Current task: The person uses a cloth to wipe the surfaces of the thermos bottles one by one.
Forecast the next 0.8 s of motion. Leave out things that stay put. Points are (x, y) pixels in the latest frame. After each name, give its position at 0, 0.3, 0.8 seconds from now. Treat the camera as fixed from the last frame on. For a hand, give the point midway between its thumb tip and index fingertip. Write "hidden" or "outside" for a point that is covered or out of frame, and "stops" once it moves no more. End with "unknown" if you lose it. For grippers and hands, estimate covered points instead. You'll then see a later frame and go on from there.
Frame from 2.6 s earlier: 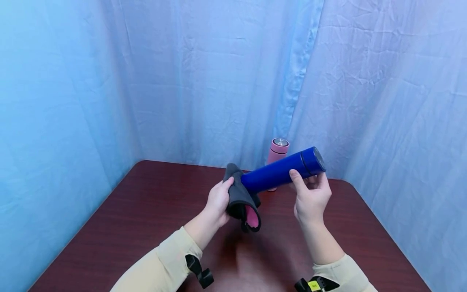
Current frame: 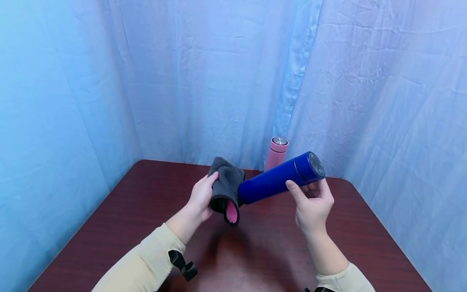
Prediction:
blue thermos bottle: (280, 179) (286, 177) (301, 169)
left hand: (220, 169) (218, 166) (229, 162)
right hand: (296, 176) (300, 173) (313, 161)

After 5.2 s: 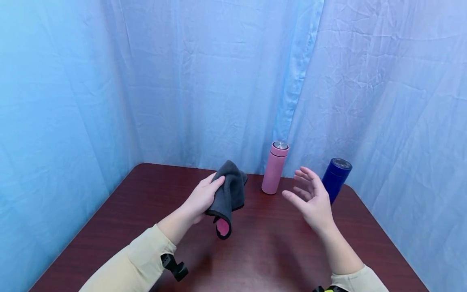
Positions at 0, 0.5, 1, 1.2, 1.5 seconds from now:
gray and pink cloth: (228, 195) (216, 204) (211, 201) (215, 198) (219, 192)
left hand: (228, 174) (224, 184) (219, 180) (218, 177) (219, 172)
right hand: (294, 179) (284, 186) (285, 180) (287, 177) (287, 169)

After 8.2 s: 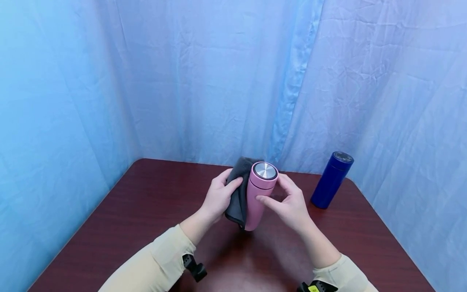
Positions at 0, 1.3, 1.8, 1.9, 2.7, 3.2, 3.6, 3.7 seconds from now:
pink thermos bottle: (258, 197) (261, 199) (260, 202) (262, 201) (269, 193) (269, 186) (264, 183) (266, 185)
gray and pink cloth: (239, 192) (244, 204) (244, 201) (244, 202) (251, 203) (246, 208) (254, 213) (252, 215)
left hand: (245, 174) (250, 191) (249, 192) (250, 195) (249, 208) (253, 219) (260, 228) (257, 232)
right hand: (263, 186) (265, 184) (265, 187) (267, 184) (275, 177) (277, 174) (270, 177) (272, 177)

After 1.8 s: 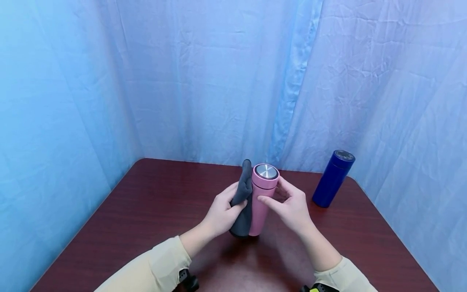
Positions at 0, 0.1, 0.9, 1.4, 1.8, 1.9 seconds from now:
pink thermos bottle: (260, 201) (263, 199) (269, 192) (269, 184) (265, 181) (266, 183)
gray and pink cloth: (244, 200) (244, 201) (251, 202) (246, 206) (254, 211) (253, 214)
left hand: (249, 191) (250, 194) (249, 206) (253, 218) (260, 227) (257, 231)
right hand: (265, 185) (268, 183) (275, 176) (277, 173) (270, 176) (272, 175)

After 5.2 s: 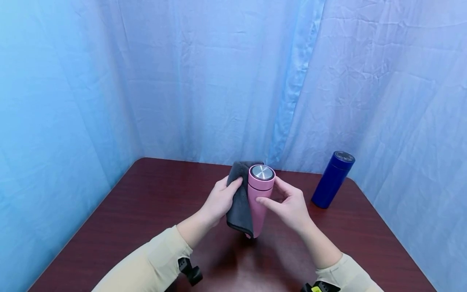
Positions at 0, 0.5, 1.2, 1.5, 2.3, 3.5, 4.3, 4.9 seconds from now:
pink thermos bottle: (258, 202) (259, 200) (254, 206) (250, 207) (260, 203) (262, 201) (265, 195) (270, 190)
gray and pink cloth: (240, 200) (238, 204) (233, 204) (230, 213) (243, 209) (247, 197) (250, 192) (252, 197)
left hand: (246, 179) (247, 182) (248, 182) (250, 189) (251, 185) (250, 175) (253, 178) (257, 196)
right hand: (263, 186) (265, 187) (262, 194) (258, 194) (267, 190) (266, 187) (270, 181) (275, 174)

